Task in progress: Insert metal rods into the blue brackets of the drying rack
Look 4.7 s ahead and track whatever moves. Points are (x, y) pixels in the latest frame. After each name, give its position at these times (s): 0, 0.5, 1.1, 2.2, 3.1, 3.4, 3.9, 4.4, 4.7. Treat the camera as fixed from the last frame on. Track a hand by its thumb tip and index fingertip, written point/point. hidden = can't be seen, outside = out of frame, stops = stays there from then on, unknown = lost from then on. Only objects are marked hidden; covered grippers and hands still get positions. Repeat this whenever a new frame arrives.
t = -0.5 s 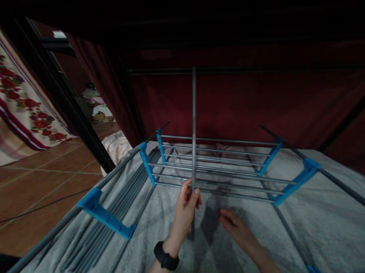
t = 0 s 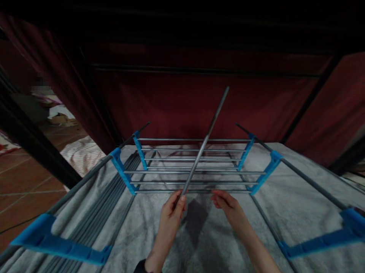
gray metal rod: (197, 162) (218, 190) (213, 199) (194, 200) (193, 202) (192, 202) (193, 204) (197, 204) (195, 202)
left hand: (187, 196)/(186, 193) (196, 211)/(195, 208) (184, 211)/(185, 210) (173, 209)/(172, 210) (179, 209)/(178, 207) (176, 209)/(176, 207) (178, 210)/(176, 208) (183, 210)/(181, 207) (176, 208)/(177, 204)
right hand: (216, 195)/(212, 193) (243, 178)/(238, 173) (271, 177)/(270, 178) (255, 183)/(256, 182) (237, 188)/(239, 188) (246, 186)/(247, 188) (265, 185)/(259, 187) (255, 188)/(251, 188) (250, 189)/(248, 189)

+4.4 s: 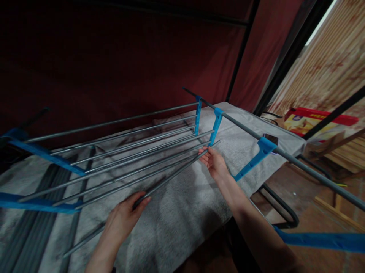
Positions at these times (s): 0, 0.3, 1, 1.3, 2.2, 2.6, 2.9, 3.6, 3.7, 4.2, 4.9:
gray metal rod: (160, 185) (158, 184) (158, 181) (165, 179) (168, 175) (169, 174) (171, 173) (161, 175) (161, 181) (158, 181) (157, 179)
left hand: (147, 198)/(146, 195) (139, 200)/(141, 195) (100, 212)/(103, 209) (93, 218)/(93, 216) (91, 211)/(81, 211) (102, 206)/(95, 207) (110, 201)/(103, 202) (99, 205)/(90, 210) (100, 207)/(91, 213) unknown
right hand: (208, 148)/(205, 149) (205, 150)/(203, 151) (210, 152)/(208, 151) (211, 153)/(210, 151) (210, 156)/(210, 152) (207, 158)/(207, 153) (207, 157)/(207, 154) (197, 156)/(199, 155) (195, 161)/(198, 160) (200, 150)/(200, 151) (204, 149)/(203, 151)

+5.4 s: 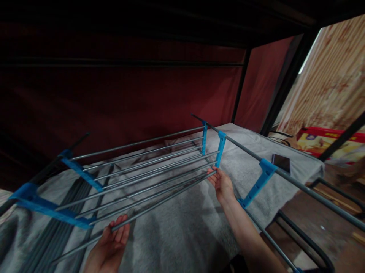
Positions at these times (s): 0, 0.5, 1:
right hand: (217, 169)/(214, 168) (213, 170)/(212, 171) (214, 176)/(214, 175)

